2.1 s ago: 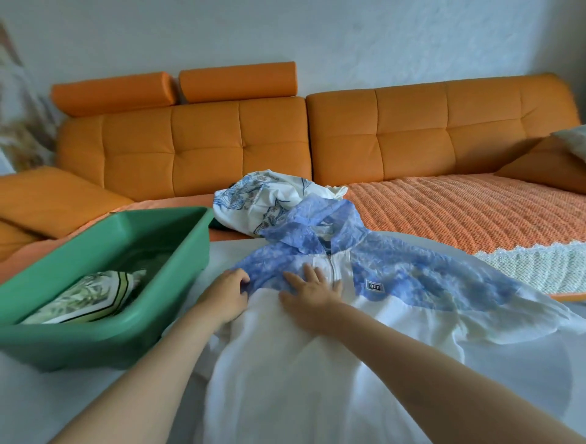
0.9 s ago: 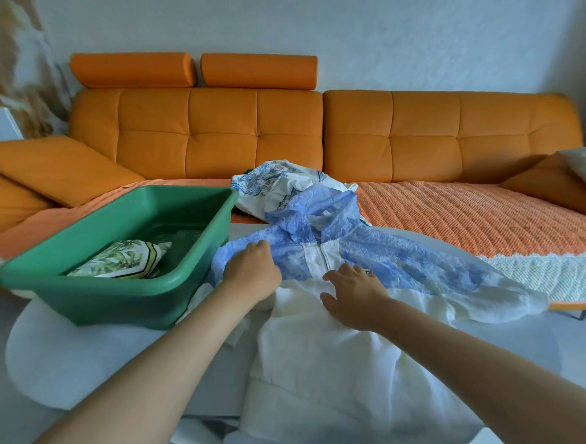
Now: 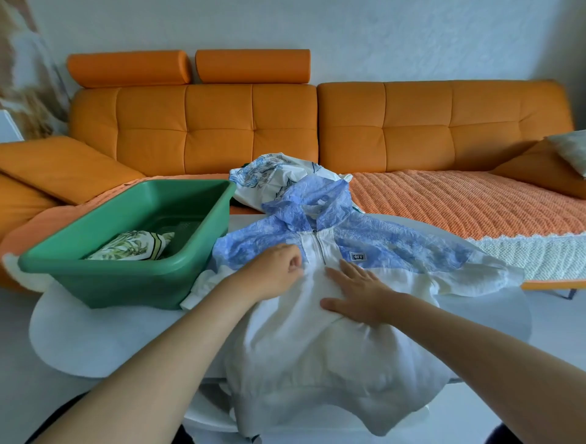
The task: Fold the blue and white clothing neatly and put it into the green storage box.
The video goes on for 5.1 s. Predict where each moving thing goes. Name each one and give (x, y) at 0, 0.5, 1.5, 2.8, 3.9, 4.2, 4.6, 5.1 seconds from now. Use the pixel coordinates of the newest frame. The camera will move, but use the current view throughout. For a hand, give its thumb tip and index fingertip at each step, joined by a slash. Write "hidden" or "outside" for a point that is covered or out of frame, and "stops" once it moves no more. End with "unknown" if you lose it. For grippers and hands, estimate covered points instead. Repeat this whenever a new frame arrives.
blue and white hooded jacket: (328, 293) (325, 292) (322, 282) (325, 285) (327, 283) (325, 295) (326, 290) (326, 283)
left hand: (303, 267)/(297, 264) (306, 292)/(287, 264) (284, 196)/(288, 186) (300, 270)/(297, 266) (284, 232)/(288, 227) (261, 266)/(280, 279) (284, 226)/(277, 216) (287, 214)/(293, 204)
right hand: (322, 299)/(327, 266) (344, 274)/(353, 262) (324, 194)/(313, 189) (359, 244)/(351, 243) (343, 227)/(342, 228) (344, 271)/(329, 275) (350, 225)/(351, 207) (359, 209)/(353, 197)

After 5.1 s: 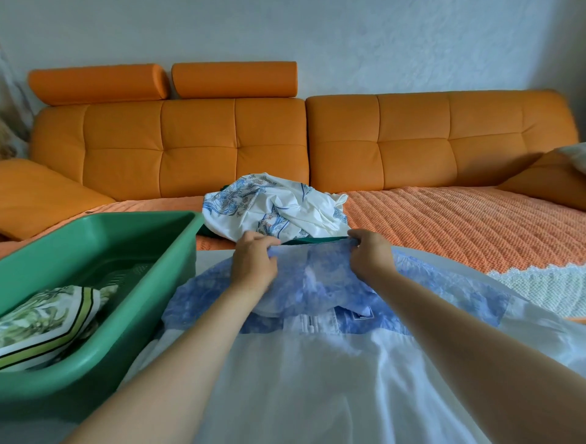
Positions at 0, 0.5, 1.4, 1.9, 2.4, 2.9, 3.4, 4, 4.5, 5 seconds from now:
blue and white hooded jacket: (322, 346) (320, 344) (324, 345) (322, 344) (319, 348) (323, 345) (317, 351) (322, 370) (334, 379) (348, 367)
left hand: (268, 254)/(276, 240) (289, 283)/(289, 263) (278, 278)/(291, 281) (299, 273)/(296, 249) (309, 284)/(300, 260) (296, 281)/(275, 253) (279, 293)/(278, 266) (173, 276)/(187, 260) (216, 243)/(211, 251) (255, 308)/(279, 307)
right hand: (361, 246)/(352, 228) (335, 268)/(304, 253) (364, 258)/(352, 256) (327, 266)/(319, 253) (312, 284)/(319, 256) (311, 282)/(325, 254) (304, 301)/(311, 274) (143, 423)/(171, 357) (230, 270)/(233, 281) (321, 308)/(290, 280)

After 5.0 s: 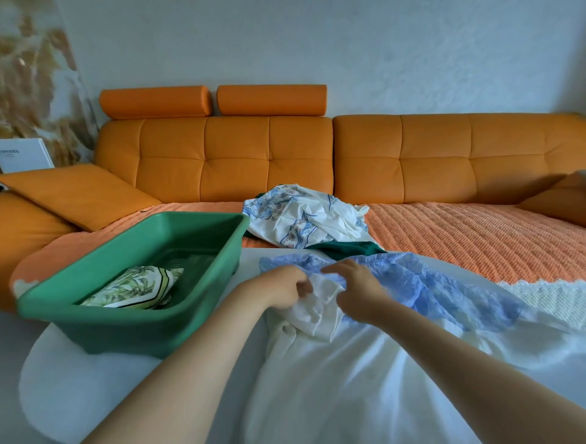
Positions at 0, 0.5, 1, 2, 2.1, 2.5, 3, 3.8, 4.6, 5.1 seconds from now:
blue and white hooded jacket: (366, 341) (368, 344) (354, 345) (340, 330) (340, 333) (357, 339) (359, 340) (356, 341) (360, 337) (355, 338)
left hand: (293, 290)/(311, 292) (282, 318)/(283, 300) (280, 334)/(282, 321) (255, 288)/(260, 280) (261, 284)/(267, 276) (277, 288)/(287, 267) (289, 293)/(292, 265) (301, 299)/(291, 273) (308, 316)/(304, 271) (318, 291)/(313, 271)
right hand: (346, 293)/(321, 271) (343, 276)/(326, 271) (325, 278)/(304, 275) (289, 244)/(298, 239) (299, 249)/(301, 238) (342, 307)/(315, 292) (338, 297)/(329, 299) (333, 317)/(318, 299) (353, 296)/(341, 261) (370, 294)/(334, 271)

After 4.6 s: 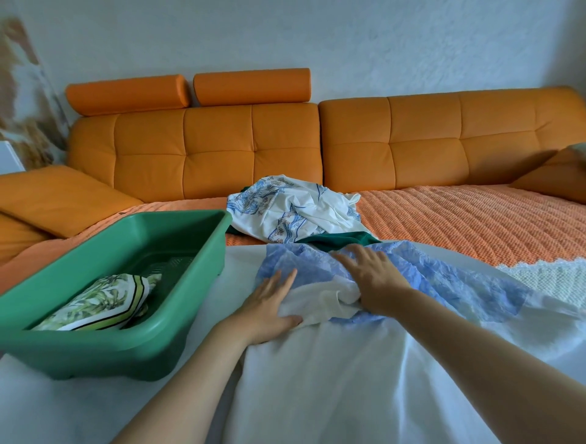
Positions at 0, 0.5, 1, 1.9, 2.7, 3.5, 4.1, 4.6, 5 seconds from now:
left hand: (300, 318)/(293, 269) (310, 289)/(304, 267) (303, 273)/(310, 264) (301, 271)/(293, 256) (321, 289)/(309, 263) (546, 348)/(514, 308) (471, 304)/(483, 297) (360, 271)/(360, 260) (344, 268)/(335, 254)
right hand: (348, 292)/(333, 255) (366, 290)/(326, 267) (341, 295)/(345, 292) (327, 284)/(329, 269) (337, 289)/(341, 266) (562, 320)/(548, 301) (532, 291)/(535, 284) (401, 233)/(398, 211) (367, 297)/(355, 286)

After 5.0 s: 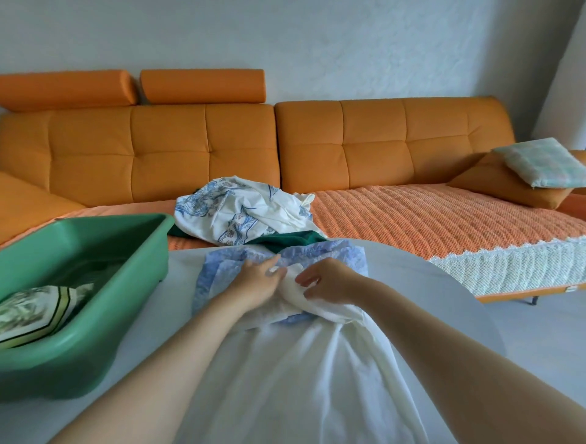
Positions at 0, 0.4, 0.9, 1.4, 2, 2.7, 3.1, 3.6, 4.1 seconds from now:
blue and white hooded jacket: (298, 337) (296, 336) (288, 338) (286, 336) (278, 326) (274, 322) (275, 321) (297, 308) (303, 310)
left hand: (286, 266)/(279, 253) (274, 280)/(255, 301) (243, 277)/(266, 253) (280, 294)/(271, 269) (273, 283)/(264, 262) (204, 275)/(187, 273) (214, 268)/(209, 267) (277, 253)/(286, 242) (286, 273)/(283, 252)
right hand: (306, 294)/(296, 283) (323, 275)/(313, 271) (292, 289)/(300, 256) (296, 289)/(310, 263) (270, 283)/(280, 263) (250, 283)/(248, 267) (244, 287)/(248, 267) (277, 227)/(279, 232) (306, 261)/(303, 221)

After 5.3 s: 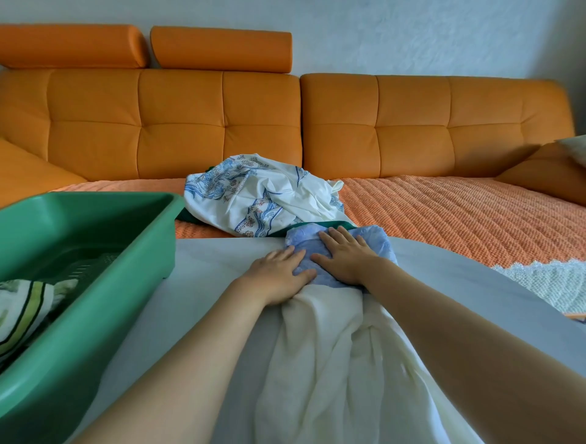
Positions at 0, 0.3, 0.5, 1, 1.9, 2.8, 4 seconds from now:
blue and white hooded jacket: (341, 325) (344, 330) (350, 345) (369, 416) outside (355, 389) (359, 396)
left hand: (314, 268)/(304, 247) (296, 251)/(294, 236) (282, 266)/(291, 262) (254, 432)/(272, 439) outside outside outside/(320, 379)
right hand: (312, 253)/(321, 230) (312, 250)/(312, 224) (308, 263)/(298, 254) outside outside (282, 290)/(294, 280) (341, 376)/(341, 315)

